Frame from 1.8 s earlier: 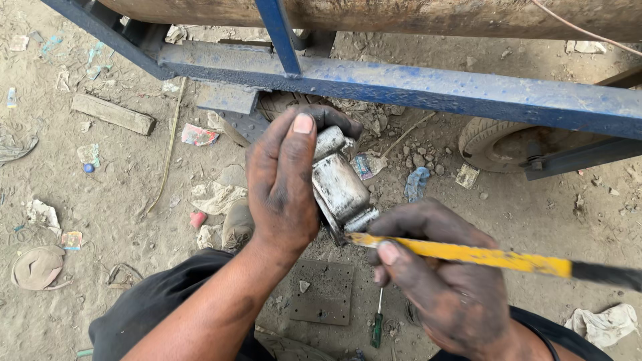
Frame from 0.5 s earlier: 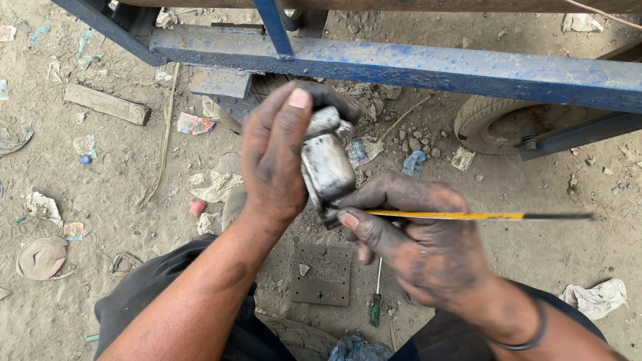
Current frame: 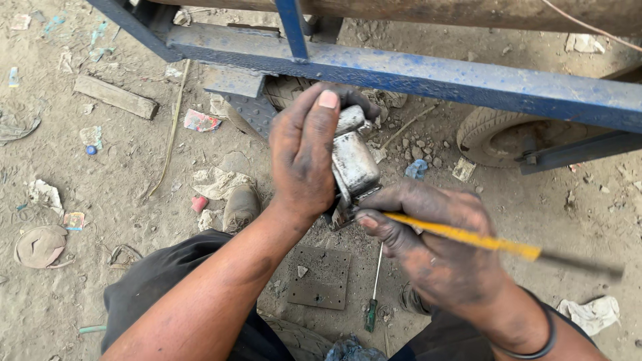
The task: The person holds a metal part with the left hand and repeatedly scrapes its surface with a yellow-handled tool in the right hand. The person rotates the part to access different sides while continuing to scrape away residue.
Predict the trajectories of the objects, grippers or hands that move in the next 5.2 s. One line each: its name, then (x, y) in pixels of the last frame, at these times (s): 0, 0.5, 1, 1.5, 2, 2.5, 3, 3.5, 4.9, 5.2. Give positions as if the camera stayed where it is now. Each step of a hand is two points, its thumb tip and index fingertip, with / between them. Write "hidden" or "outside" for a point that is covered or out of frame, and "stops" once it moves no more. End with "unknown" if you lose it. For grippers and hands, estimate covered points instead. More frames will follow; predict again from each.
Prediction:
silver metal engine cover: (352, 163) (346, 155) (335, 150) (333, 151) (326, 153) (322, 148) (335, 151) (363, 156) (361, 192) (352, 189)
yellow hacksaw blade scraper: (487, 243) (474, 243) (463, 239) (414, 256) (429, 249) (428, 203) (435, 185) (440, 177) (453, 181) (441, 190)
left hand: (327, 95)/(362, 110) (314, 86)/(349, 92) (293, 71)/(333, 85) (280, 68)/(322, 79) (271, 70)/(312, 75) (262, 61)/(291, 70) (320, 90)/(332, 94) (371, 118)/(368, 112) (333, 174)/(317, 165) (324, 200)/(319, 162)
right hand: (365, 222)/(366, 212) (358, 215)/(358, 201) (386, 212)/(380, 186) (371, 214)/(371, 209) (376, 194)/(371, 205) (385, 173)/(379, 166) (404, 184)/(385, 181) (418, 172)/(392, 169) (419, 176)/(409, 179) (405, 193)/(397, 191)

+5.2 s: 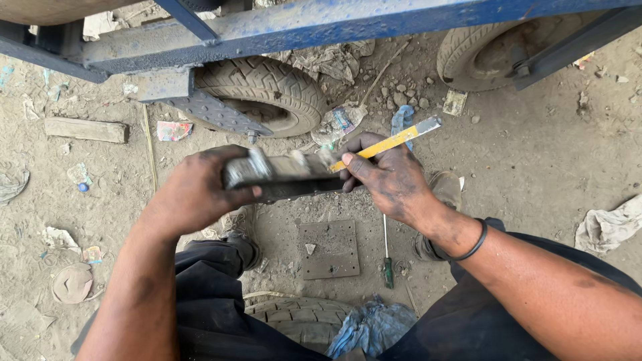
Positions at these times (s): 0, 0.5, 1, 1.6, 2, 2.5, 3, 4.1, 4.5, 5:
silver metal engine cover: (291, 173) (314, 190) (311, 181) (303, 176) (300, 174) (299, 175) (299, 171) (293, 173) stops
yellow hacksaw blade scraper: (385, 144) (330, 198) (322, 193) (352, 165) (354, 160) (336, 165) (349, 177) (351, 182) (345, 189) (329, 211)
left hand: (263, 195)/(251, 155) (253, 223)/(280, 174) (275, 190)/(249, 163) (265, 173)/(251, 165) (262, 169)/(248, 166) (261, 168)/(246, 164) (260, 163)/(243, 155) (261, 164)/(243, 152) (254, 156)/(241, 149) (246, 152)/(240, 149)
right hand: (348, 160)/(341, 160) (325, 209)/(304, 161) (313, 192)/(305, 158) (315, 163)/(301, 171) (316, 159)/(321, 181) (291, 160)/(288, 173) (309, 170)/(315, 183) (309, 185)/(310, 193) (308, 186)/(304, 185) (290, 207)/(281, 197)

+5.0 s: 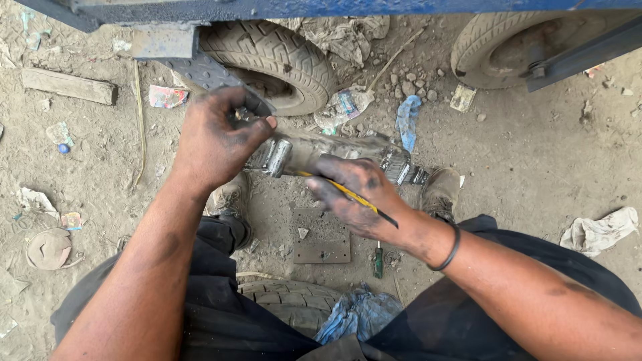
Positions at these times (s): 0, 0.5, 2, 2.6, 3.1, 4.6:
silver metal engine cover: (319, 153) (316, 156) (305, 155) (302, 153) (302, 156) (304, 158)
yellow hacksaw blade scraper: (349, 195) (321, 190) (349, 181) (357, 185) (350, 184) (379, 157)
left hand: (270, 121)/(264, 117) (264, 111)/(265, 101) (245, 112)/(256, 109) (248, 112)/(258, 108) (248, 115)/(263, 112) (245, 117)/(267, 115)
right hand: (310, 185)/(301, 174) (302, 190)/(296, 180) (319, 177)/(317, 184) (325, 173)/(322, 174) (331, 161)/(333, 163) (335, 164)/(340, 181)

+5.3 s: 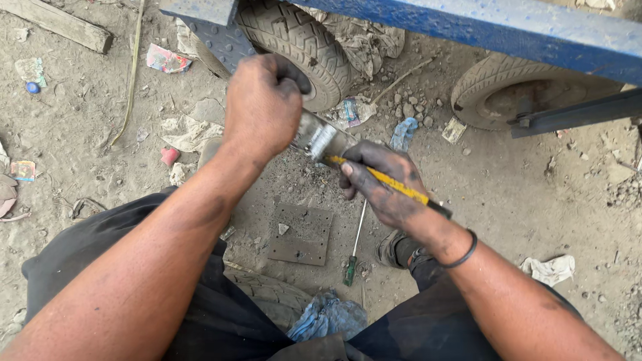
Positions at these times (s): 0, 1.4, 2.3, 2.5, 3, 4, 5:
silver metal engine cover: (333, 143) (349, 145) (346, 143) (347, 143) (349, 144) (345, 146) (341, 146)
yellow hacksaw blade scraper: (389, 183) (398, 158) (396, 160) (393, 168) (395, 166) (375, 176) (375, 164)
left hand: (281, 86)/(302, 90) (278, 83)/(302, 84) (273, 84)/(297, 85) (271, 80)/(296, 84) (278, 86)/(301, 88) (266, 83)/(292, 81) (267, 83)/(290, 83)
right hand: (344, 167)/(340, 170) (374, 133)/(361, 141) (359, 143)/(347, 158) (358, 142)/(337, 147) (361, 151)/(343, 161) (346, 157)/(340, 169) (345, 148)/(336, 161)

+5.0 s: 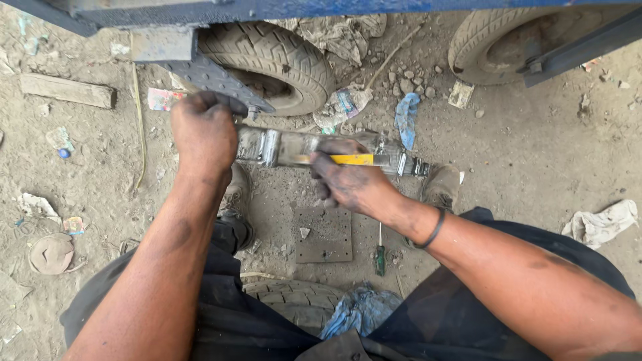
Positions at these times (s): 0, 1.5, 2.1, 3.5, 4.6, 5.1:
yellow hacksaw blade scraper: (345, 159) (352, 145) (332, 158) (351, 146) (342, 153) (340, 161)
right hand: (310, 153)/(307, 167) (311, 145)/(304, 155) (294, 150)/(286, 156) (308, 129)/(304, 148) (299, 145)/(293, 155) (300, 152)/(287, 147)

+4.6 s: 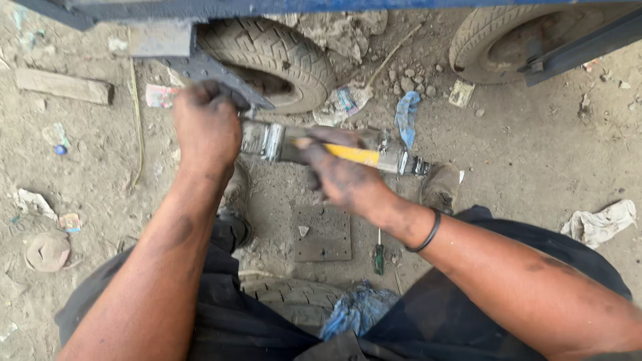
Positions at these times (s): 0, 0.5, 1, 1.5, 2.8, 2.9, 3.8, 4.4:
silver metal engine cover: (311, 146) (312, 145) (309, 150) (312, 148) (301, 150) (301, 149) (296, 150) (315, 140)
yellow hacksaw blade scraper: (346, 153) (343, 162) (349, 163) (346, 193) (368, 170) (376, 158) (373, 152) (363, 155)
right hand: (303, 145)/(297, 154) (305, 152)/(291, 146) (304, 157)/(307, 165) (303, 175)/(292, 161) (322, 162)/(326, 171) (329, 154)/(327, 154) (321, 159)/(324, 163) (330, 144)/(328, 154)

